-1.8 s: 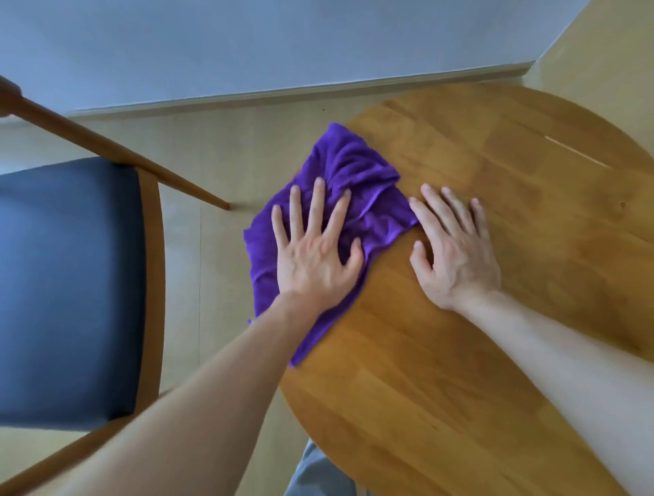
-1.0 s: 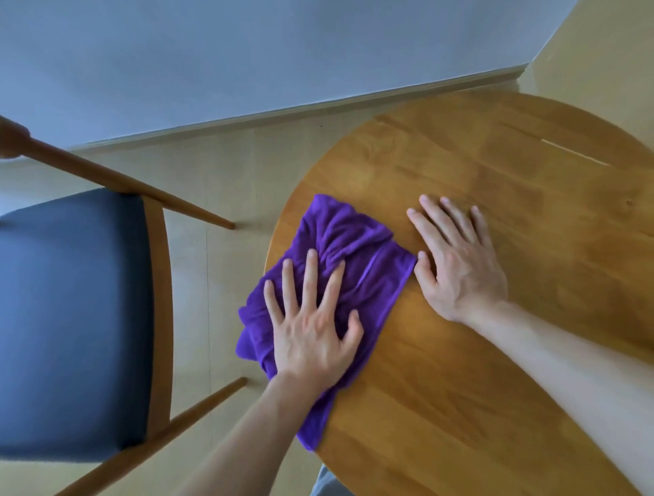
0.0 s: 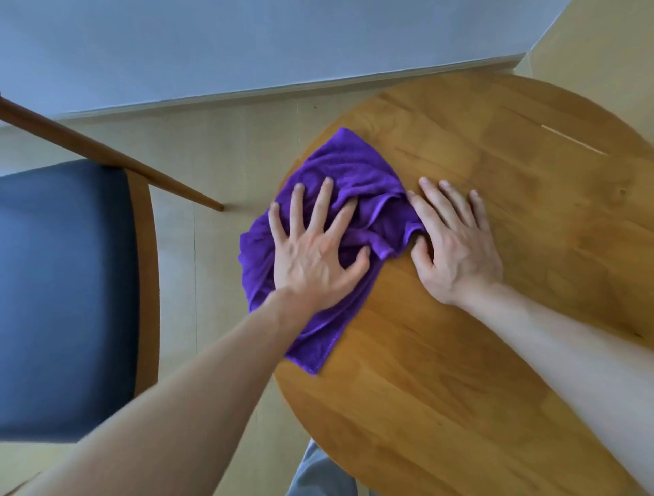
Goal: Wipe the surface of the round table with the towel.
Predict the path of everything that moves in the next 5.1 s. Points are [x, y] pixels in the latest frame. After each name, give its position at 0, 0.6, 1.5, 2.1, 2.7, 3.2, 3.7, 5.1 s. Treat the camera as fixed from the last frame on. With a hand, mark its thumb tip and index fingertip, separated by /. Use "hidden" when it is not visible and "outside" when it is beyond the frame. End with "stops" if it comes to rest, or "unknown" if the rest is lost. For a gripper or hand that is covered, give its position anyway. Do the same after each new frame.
purple towel: [322, 235] [305, 233] [322, 304] [321, 300] [328, 254] [361, 165] [370, 158] [397, 154]
left hand: [363, 250]/[346, 204] [337, 230]/[317, 190] [348, 325]/[339, 280] [355, 321]/[346, 278] [364, 269]/[354, 232] [418, 144]/[404, 112] [422, 151]/[416, 119] [450, 180]/[451, 146]
right hand: [419, 236]/[415, 191] [421, 235]/[416, 192] [421, 237]/[415, 192] [420, 238]/[414, 194] [421, 239]/[430, 184] [423, 238]/[451, 174] [481, 163]/[510, 123] [491, 165]/[508, 135]

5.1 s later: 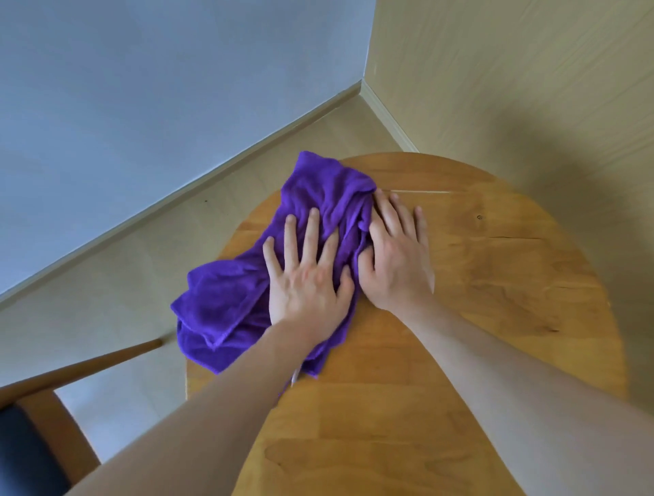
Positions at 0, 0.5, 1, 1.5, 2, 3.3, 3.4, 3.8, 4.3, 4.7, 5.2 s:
purple towel: [286, 268] [286, 259] [282, 266] [281, 291] [278, 300] [277, 291] [278, 303] [287, 259] [281, 267] [289, 276] [330, 281]
left hand: [343, 271]/[329, 234] [339, 230]/[325, 200] [335, 248]/[324, 211] [327, 301]/[325, 263] [331, 314]/[326, 270] [335, 307]/[327, 265] [335, 321]/[327, 281] [348, 245]/[335, 214] [340, 241]/[324, 210] [345, 295]/[340, 243] [326, 286]/[323, 289]
right hand: [369, 244]/[370, 207] [371, 240]/[369, 203] [371, 240]/[371, 196] [367, 241]/[371, 198] [369, 245]/[369, 199] [371, 244]/[371, 197] [370, 248]/[370, 198] [374, 239]/[371, 201] [372, 237]/[373, 193] [371, 243]/[370, 198] [329, 235]/[324, 199]

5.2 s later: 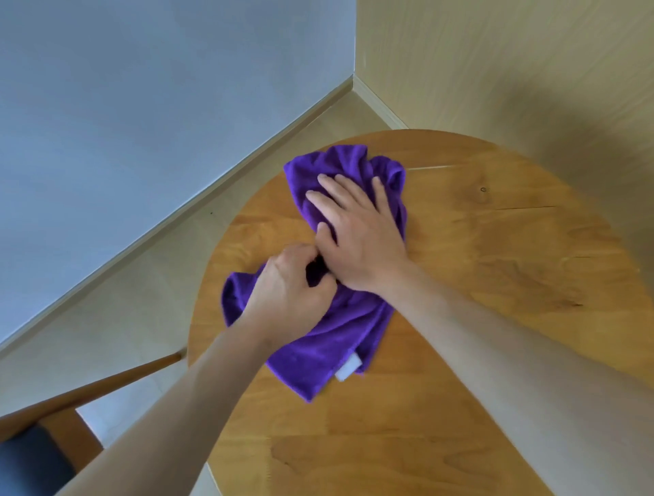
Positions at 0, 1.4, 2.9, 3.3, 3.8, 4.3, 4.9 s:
purple towel: [327, 271] [395, 242] [417, 238] [435, 246] [398, 240] [389, 253] [381, 252]
left hand: [322, 277]/[321, 279] [333, 234]/[318, 184] [328, 231]/[316, 185] [328, 229]/[319, 184] [324, 222]/[316, 185] [321, 222]/[316, 185] [324, 229]/[314, 194]
right hand: [322, 224]/[314, 188] [360, 199]/[344, 157] [390, 194]/[405, 147] [435, 217]/[402, 167] [389, 216]/[354, 181] [380, 229]/[357, 184] [367, 229]/[336, 188]

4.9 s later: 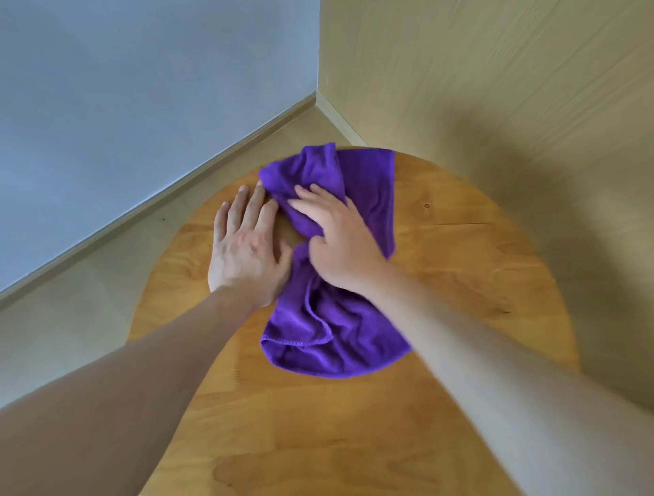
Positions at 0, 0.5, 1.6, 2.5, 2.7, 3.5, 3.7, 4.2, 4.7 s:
purple towel: [335, 264] [351, 265] [473, 314] [485, 334] [506, 345] [495, 346] [490, 339] [478, 336] [473, 292]
left hand: [279, 240]/[270, 205] [289, 241]/[274, 198] [402, 297]/[394, 242] [403, 299]/[396, 243] [403, 298]/[397, 243] [401, 298]/[394, 242] [399, 298]/[392, 242] [399, 299]/[394, 243] [410, 307]/[391, 241]
right hand: [321, 241]/[292, 200] [322, 238]/[331, 186] [449, 268]/[467, 212] [454, 319]/[436, 261] [478, 318]/[453, 260] [446, 374]/[452, 298] [449, 355]/[460, 276] [444, 330]/[461, 315] [440, 236]/[459, 251]

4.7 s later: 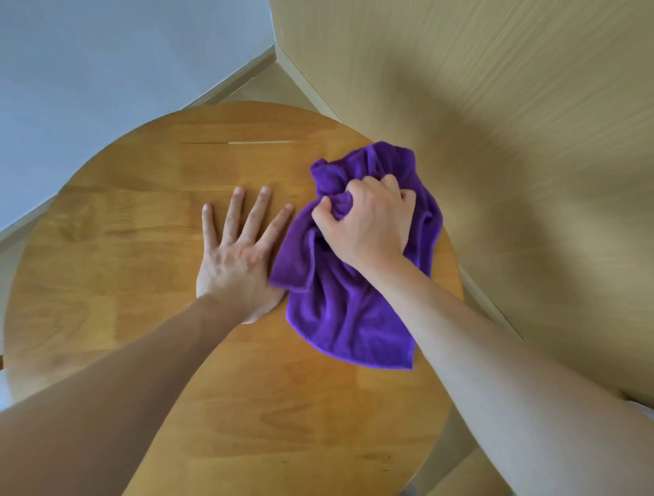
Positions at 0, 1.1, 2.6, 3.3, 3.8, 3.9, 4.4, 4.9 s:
purple towel: [360, 256] [403, 350] [411, 371] [412, 420] [427, 338] [417, 379] [420, 308] [414, 274]
left hand: [301, 271]/[285, 204] [343, 294]/[343, 242] [348, 299]/[345, 241] [349, 301]/[345, 241] [348, 301]/[343, 242] [350, 299]/[344, 241] [354, 297]/[344, 243] [348, 302]/[341, 251]
right hand: [326, 198]/[349, 214] [385, 314]/[394, 332] [416, 367]/[436, 373] [407, 402]/[429, 411] [405, 305]/[412, 324] [385, 366]/[401, 381] [382, 261]/[386, 276] [385, 224]/[393, 242]

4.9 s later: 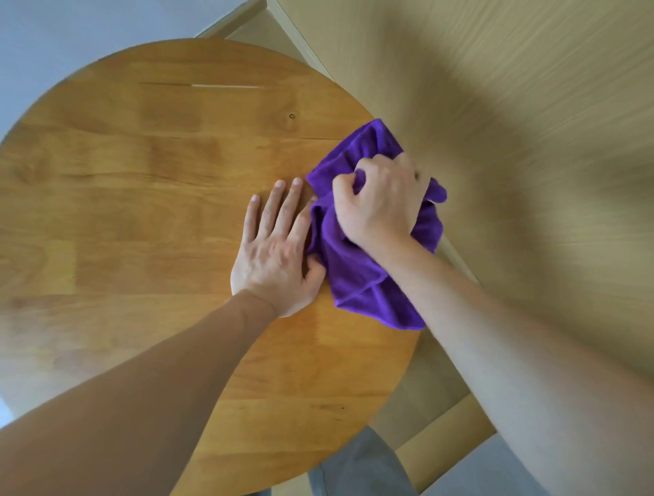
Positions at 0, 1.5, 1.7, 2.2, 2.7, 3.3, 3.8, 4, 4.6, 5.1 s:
purple towel: [376, 230] [329, 292] [341, 283] [314, 269] [257, 263] [210, 285] [203, 261] [225, 287] [232, 297] [188, 285]
left hand: [309, 256]/[306, 205] [245, 272]/[238, 217] [240, 270]/[238, 215] [249, 277]/[239, 224] [194, 283]/[164, 215] [171, 307]/[153, 235] [151, 294]/[143, 240] [147, 299]/[147, 247] [160, 310]/[150, 248] [135, 294]/[144, 256]
right hand: [349, 176]/[357, 196] [273, 308]/[289, 311] [309, 256]/[322, 255] [279, 243]/[293, 246] [192, 254]/[209, 267] [173, 289]/[189, 292] [157, 242]/[175, 257] [211, 284]/[229, 280] [219, 289]/[237, 283] [150, 254]/[172, 273]

